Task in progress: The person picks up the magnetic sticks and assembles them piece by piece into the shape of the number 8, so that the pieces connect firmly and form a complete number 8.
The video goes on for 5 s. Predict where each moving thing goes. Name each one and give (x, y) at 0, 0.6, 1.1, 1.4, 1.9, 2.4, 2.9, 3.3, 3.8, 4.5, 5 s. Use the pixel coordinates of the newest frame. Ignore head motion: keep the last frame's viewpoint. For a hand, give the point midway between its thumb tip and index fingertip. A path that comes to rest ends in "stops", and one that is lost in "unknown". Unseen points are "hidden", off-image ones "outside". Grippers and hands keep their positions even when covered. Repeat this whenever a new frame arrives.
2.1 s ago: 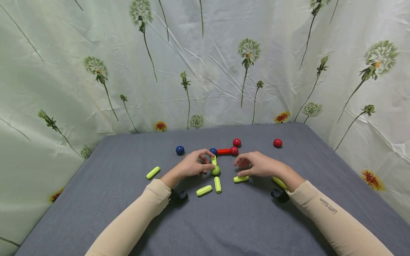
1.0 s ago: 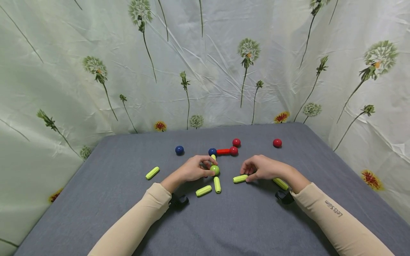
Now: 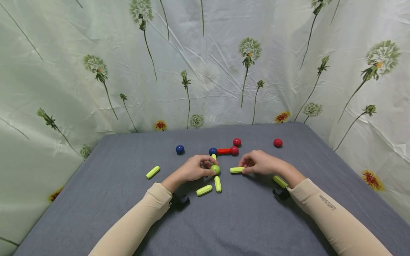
lime green magnetic stick: (237, 170) (230, 166) (227, 167) stops
right hand: (240, 172) (232, 168) (230, 168) (229, 169) (230, 170) (239, 163) (255, 150) (268, 140) (276, 140) (275, 143) (275, 144)

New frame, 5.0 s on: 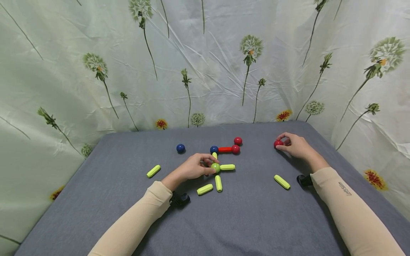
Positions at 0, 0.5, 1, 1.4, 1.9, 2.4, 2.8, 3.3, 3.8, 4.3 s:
red magnetic ball: (278, 144) (273, 146) (264, 149) (257, 154) (246, 159) (238, 162) stops
left hand: (216, 168) (215, 168) (214, 167) (213, 167) (213, 166) (213, 166) (213, 166) (213, 166) (213, 165) (213, 157)
right hand: (276, 143) (270, 146) (262, 149) (255, 154) (243, 160) (236, 163) stops

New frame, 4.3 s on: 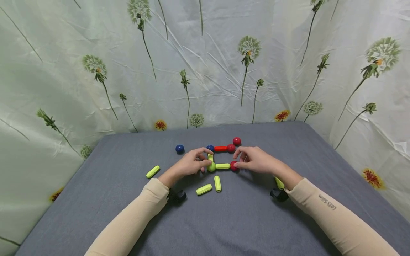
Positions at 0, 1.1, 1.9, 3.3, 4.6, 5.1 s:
lime green magnetic stick: (218, 183) (218, 183) (218, 182) (226, 167) (235, 154) (234, 154)
right hand: (233, 164) (216, 183) (213, 183) (224, 167) (234, 153) (232, 153)

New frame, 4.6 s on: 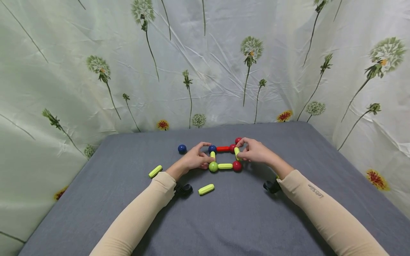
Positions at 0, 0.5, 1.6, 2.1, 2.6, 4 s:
right hand: (236, 153) (234, 153) (235, 154) (235, 155) (235, 157) (233, 166)

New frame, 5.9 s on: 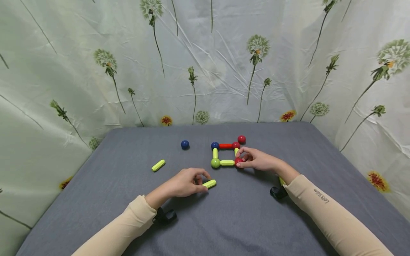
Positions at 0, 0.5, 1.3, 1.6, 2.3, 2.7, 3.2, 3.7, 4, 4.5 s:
lime green magnetic stick: (209, 184) (209, 184) (210, 184) (210, 183) (210, 182) (211, 181) (210, 178) (211, 174) stops
left hand: (208, 186) (209, 186) (209, 186) (210, 185) (210, 183) (210, 182) (209, 178) (210, 176) stops

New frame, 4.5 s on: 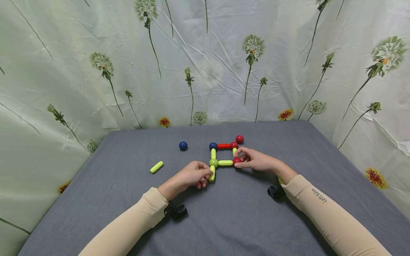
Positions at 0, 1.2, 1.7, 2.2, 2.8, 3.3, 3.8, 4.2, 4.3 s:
left hand: (210, 175) (214, 174) (214, 173) (213, 174) (212, 173) (208, 169) (196, 160) (186, 149) (185, 148)

